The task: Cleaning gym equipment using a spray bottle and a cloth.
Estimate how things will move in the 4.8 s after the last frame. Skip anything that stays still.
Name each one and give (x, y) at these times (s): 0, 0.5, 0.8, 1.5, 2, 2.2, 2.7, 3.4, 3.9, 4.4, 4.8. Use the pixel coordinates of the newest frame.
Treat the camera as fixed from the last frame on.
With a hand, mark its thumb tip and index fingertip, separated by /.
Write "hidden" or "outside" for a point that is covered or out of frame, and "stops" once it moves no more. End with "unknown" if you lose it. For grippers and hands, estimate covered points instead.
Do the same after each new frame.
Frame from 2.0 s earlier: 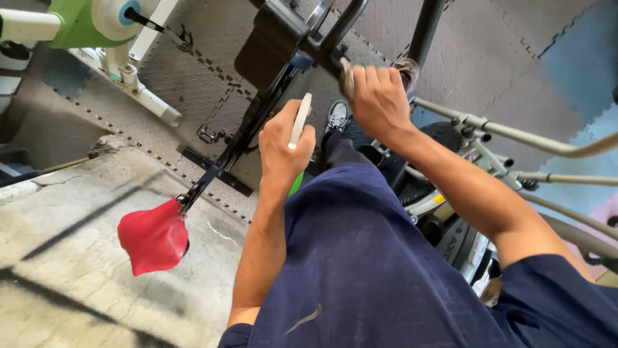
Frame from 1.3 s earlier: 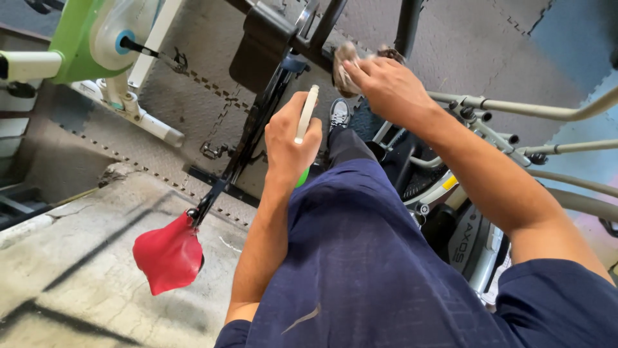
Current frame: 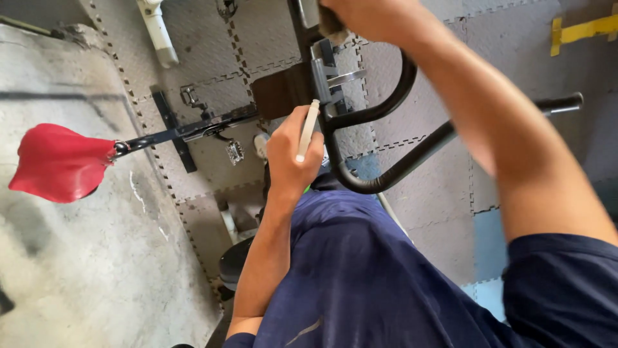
green spray bottle with white trigger head: (304, 147) (276, 106) (236, 80) (213, 66) (204, 55) (208, 54) (238, 34) outside (313, 1) (283, 1) (243, 20)
dirty grey-white cloth: (333, 24) (380, 9) (391, 23) outside (280, 13) (284, 3) outside outside outside outside outside
left hand: (314, 130)/(313, 107) (286, 91)/(289, 66) (258, 67)/(264, 45) (233, 54)/(239, 27) (224, 43)/(228, 13) (228, 39)/(231, 11) (262, 16)/outside outside outside outside (255, 4)/outside
right hand: (319, 8)/(327, 20) (381, 19)/(376, 14) (360, 11)/outside outside (302, 63)/(285, 46) (301, 42)/(276, 27) outside outside outside outside (290, 29)/(281, 18)

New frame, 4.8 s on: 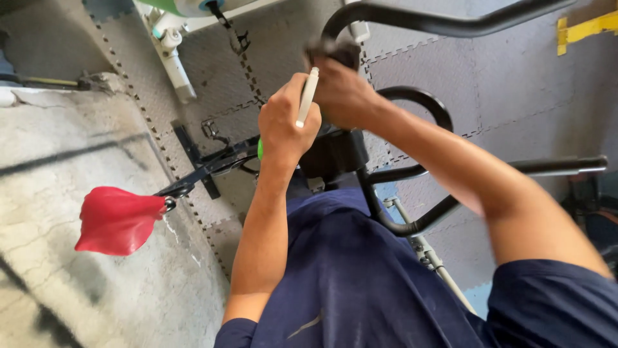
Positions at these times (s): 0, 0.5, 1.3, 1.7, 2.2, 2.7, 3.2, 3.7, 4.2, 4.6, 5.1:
green spray bottle with white trigger head: (296, 114) (281, 145) (336, 168) (403, 179) (390, 188) (372, 202) (404, 209) (413, 214) (458, 223) (504, 227) (529, 219)
dirty grey-white cloth: (335, 54) (318, 90) (370, 170) (476, 145) (452, 128) (441, 125) (451, 139) (441, 139) (438, 138) (430, 128) (486, 162)
left hand: (307, 101)/(308, 81) (290, 132)/(294, 114) (356, 165)/(363, 149) (419, 175)/(432, 156) (406, 177)/(407, 156) (392, 188)/(392, 165) (412, 189)/(401, 172) (417, 195)/(404, 181) (452, 210)/(446, 208) (499, 223)/(489, 220) (526, 214)/(511, 211)
right hand: (325, 96)/(316, 87) (313, 102)/(322, 96) (373, 191)/(367, 171) (479, 162)/(479, 140) (473, 147)/(458, 132) (467, 142)/(442, 121) (476, 140)/(452, 141) (462, 132)/(438, 137) (458, 128)/(435, 139) (440, 112)/(431, 136) (496, 161)/(465, 164)

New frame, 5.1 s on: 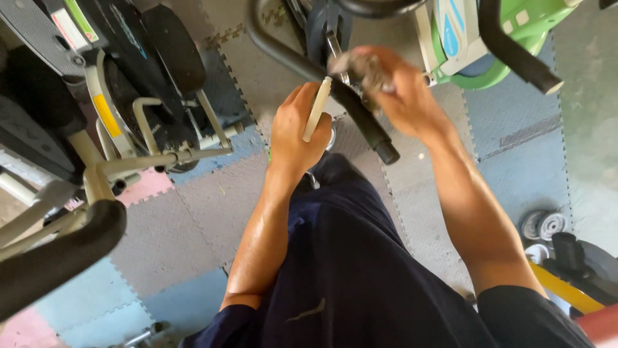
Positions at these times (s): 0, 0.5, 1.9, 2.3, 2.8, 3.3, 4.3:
green spray bottle with white trigger head: (310, 124) (324, 168) (375, 109) (357, 60) (349, 73) (351, 67) (340, 76)
dirty grey-white cloth: (363, 75) (367, 156) (383, 46) (376, 10) (365, 1) outside (318, 42)
left hand: (317, 116)/(321, 94) (332, 154)/(329, 129) (376, 96)/(366, 85) (357, 47)/(354, 33) (349, 66)/(342, 44) (351, 61)/(345, 38) (342, 72)/(334, 54)
right hand: (369, 78)/(357, 56) (367, 168)/(370, 157) (389, 38)/(382, 40) (379, 17)/(381, 14) outside (352, 1)/outside (319, 59)/(313, 56)

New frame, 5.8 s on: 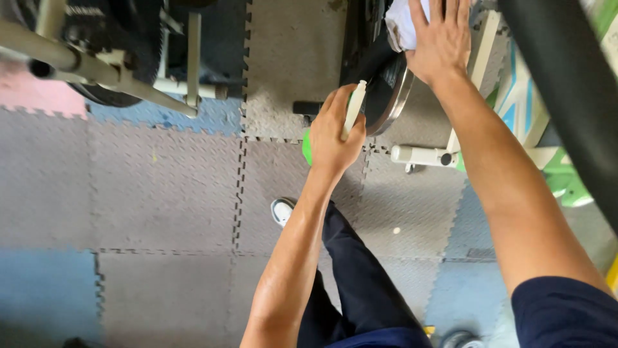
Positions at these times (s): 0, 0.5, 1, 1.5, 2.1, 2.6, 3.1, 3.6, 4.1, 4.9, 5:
green spray bottle with white trigger head: (338, 124) (324, 123) (305, 126) (304, 117) (296, 117) (300, 116) (298, 121) (291, 125) (285, 131) (287, 138) (287, 138)
dirty grey-white cloth: (408, 23) (386, 50) hidden hidden (378, 54) (368, 71) (385, 72) (362, 88) (345, 116) (340, 113) (337, 110)
left hand: (358, 118)/(356, 88) (337, 116)/(335, 97) (317, 120)/(319, 100) (318, 111)/(321, 92) (310, 113)/(311, 93) (311, 111)/(311, 93) (308, 116)/(309, 100) (299, 120)/(299, 107) (291, 127)/(288, 115) (292, 134)/(291, 124) (292, 134)/(291, 123)
right hand: (412, 51)/outside (379, 62)/(383, 46) unknown

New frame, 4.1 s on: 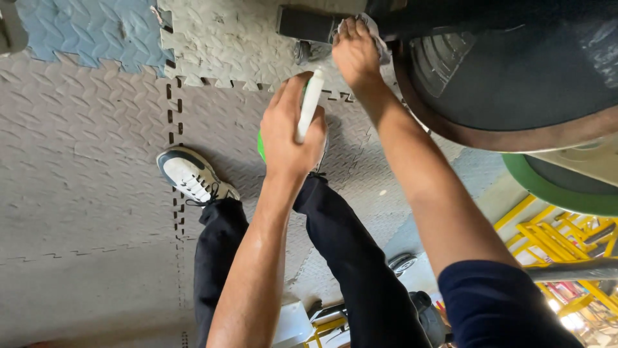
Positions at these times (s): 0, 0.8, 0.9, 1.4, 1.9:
green spray bottle with white trigger head: (299, 119) (295, 121) (293, 117) (285, 105) (284, 115)
dirty grey-white cloth: (369, 37) (367, 34) (364, 28) (315, 21) (315, 27)
left hand: (315, 112)/(309, 75) (307, 114)/(303, 85) (306, 112)/(301, 83) (300, 99)/(294, 69) (297, 109)/(293, 80)
right hand: (353, 41)/(353, 27) (350, 41)/(350, 15) (350, 40)/(345, 13) (312, 37)/(312, 21) (320, 42)/(321, 20)

